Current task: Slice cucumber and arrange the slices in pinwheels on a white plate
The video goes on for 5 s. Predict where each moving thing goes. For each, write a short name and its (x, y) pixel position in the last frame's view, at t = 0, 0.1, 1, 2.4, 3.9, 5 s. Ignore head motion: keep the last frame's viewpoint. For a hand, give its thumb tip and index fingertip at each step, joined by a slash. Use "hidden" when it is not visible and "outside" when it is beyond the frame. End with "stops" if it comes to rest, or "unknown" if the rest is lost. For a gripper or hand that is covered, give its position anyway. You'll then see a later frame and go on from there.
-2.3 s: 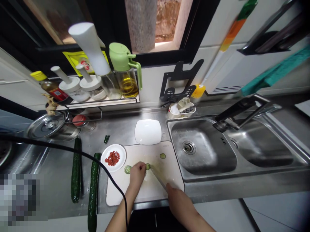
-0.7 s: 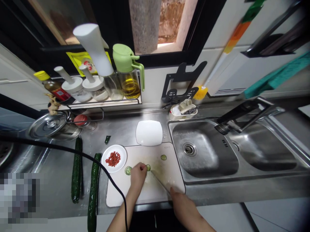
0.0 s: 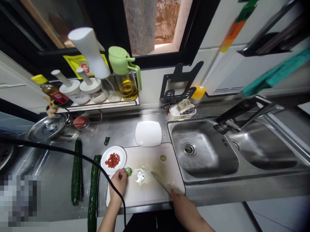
kitchen knife with black handle: (165, 186) (165, 186) (169, 188) (168, 189) (155, 183) (159, 188)
thin cucumber slice: (163, 158) (163, 158) hidden (151, 165) (146, 169) (128, 171)
left hand: (125, 172)/(126, 172) (127, 171)/(127, 170) (162, 160)/(163, 162) (151, 164)/(152, 166) (142, 167)/(145, 169) (124, 172)/(125, 173)

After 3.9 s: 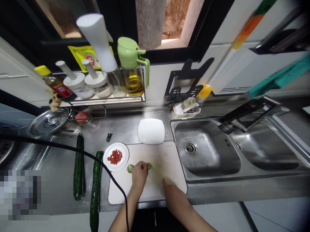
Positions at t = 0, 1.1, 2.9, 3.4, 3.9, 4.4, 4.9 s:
kitchen knife with black handle: (161, 181) (164, 186) (177, 164) (178, 171) stops
white square plate: (151, 131) (151, 131) (151, 131) (152, 132) (152, 134) (155, 161) (155, 162)
thin cucumber slice: (149, 166) (131, 168) hidden hidden hidden (130, 168) (130, 168)
left hand: (145, 164)/(147, 166) (127, 169)/(128, 170) (136, 150)/(132, 146) (141, 136)/(139, 136) (141, 141)/(139, 141) (142, 169)/(137, 165) (143, 170)/(139, 168)
right hand: (173, 192)/(163, 180) (179, 201)/(170, 186) (174, 171)/(173, 162) unknown

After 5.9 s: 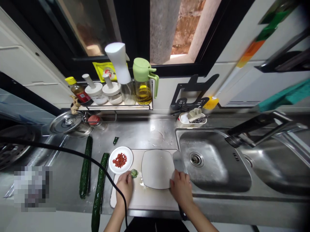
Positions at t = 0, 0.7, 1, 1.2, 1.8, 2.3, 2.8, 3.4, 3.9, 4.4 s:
thin cucumber slice: (134, 173) (140, 174) (150, 174) (152, 173) (157, 172) (157, 162) (158, 156) stops
left hand: (130, 175)/(131, 172) (138, 176)/(137, 177) (151, 174)/(149, 174) (151, 169)/(150, 176) (156, 169)/(154, 172) (157, 161)/(156, 163) (157, 153)/(157, 152) stops
right hand: (174, 179)/(176, 170) (164, 176)/(160, 167) (153, 174)/(151, 174) (154, 173)/(153, 175) (159, 173)/(157, 175) (160, 166)/(158, 168) (161, 157)/(161, 158) (161, 157)/(160, 158) (162, 162)/(157, 156) (161, 162)/(157, 155)

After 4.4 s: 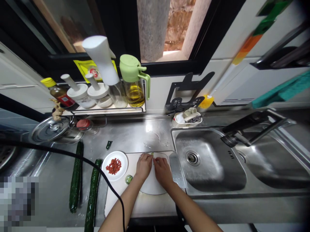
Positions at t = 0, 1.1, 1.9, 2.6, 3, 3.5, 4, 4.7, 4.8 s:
thin cucumber slice: hidden (129, 180) (135, 181) (151, 176) (153, 173) (154, 162) (153, 158) stops
left hand: (152, 157)/(154, 156) (125, 185)/(125, 180) (134, 182)/(133, 182) (151, 172)/(150, 175) (153, 170)/(151, 168) (150, 164)/(151, 163) (151, 160)/(152, 157) stops
right hand: (157, 165)/(152, 158) (163, 181)/(156, 175) (154, 185)/(148, 180) (154, 177)/(152, 178) (156, 174)/(155, 178) (158, 160)/(156, 162) (157, 154)/(156, 156) stops

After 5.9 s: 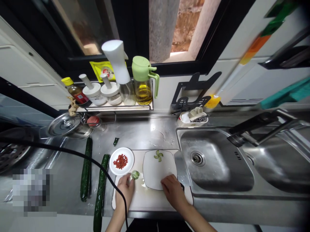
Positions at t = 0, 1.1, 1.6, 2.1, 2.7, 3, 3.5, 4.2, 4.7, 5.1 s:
thin cucumber slice: (135, 175) (149, 181) (160, 179) (166, 173) (170, 170) (171, 169) (171, 169) (173, 169) stops
left hand: (131, 179)/(131, 174) (148, 181)/(146, 182) (158, 174)/(157, 178) (167, 173)/(165, 172) (166, 172)/(167, 172) (166, 172)/(166, 170) (167, 172)/(169, 172) (170, 170)/(171, 171) (171, 169)/(173, 168) (170, 169)/(172, 168)
right hand: (164, 182)/(161, 185) (156, 182)/(152, 178) (162, 177)/(160, 180) (170, 173)/(168, 177) (172, 166)/(171, 167) (174, 163)/(174, 166) (178, 177)/(171, 172) (177, 170)/(176, 168) stops

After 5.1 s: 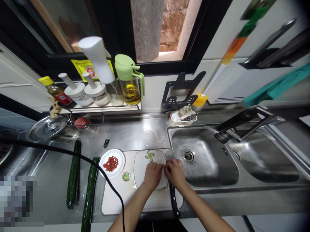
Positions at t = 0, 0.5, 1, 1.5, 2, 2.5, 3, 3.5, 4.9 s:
thin cucumber slice: (126, 177) (126, 177) (126, 177) (126, 177) (126, 176) (126, 176) (145, 180) (156, 180) (161, 165)
left hand: (161, 168)/(163, 167) (160, 168)/(162, 167) (158, 170)/(160, 171) (157, 170)/(160, 170) (123, 179)/(122, 176) (124, 177)/(123, 178) (143, 181)/(142, 181) (156, 175)/(155, 178) (157, 164)/(161, 162)
right hand: (167, 167)/(166, 168) (169, 171)/(164, 166) (166, 175)/(160, 168) (166, 175)/(161, 167) (159, 185)/(156, 181) (157, 190)/(153, 186) (150, 180)/(146, 177) (158, 181)/(156, 183) (164, 169)/(162, 170)

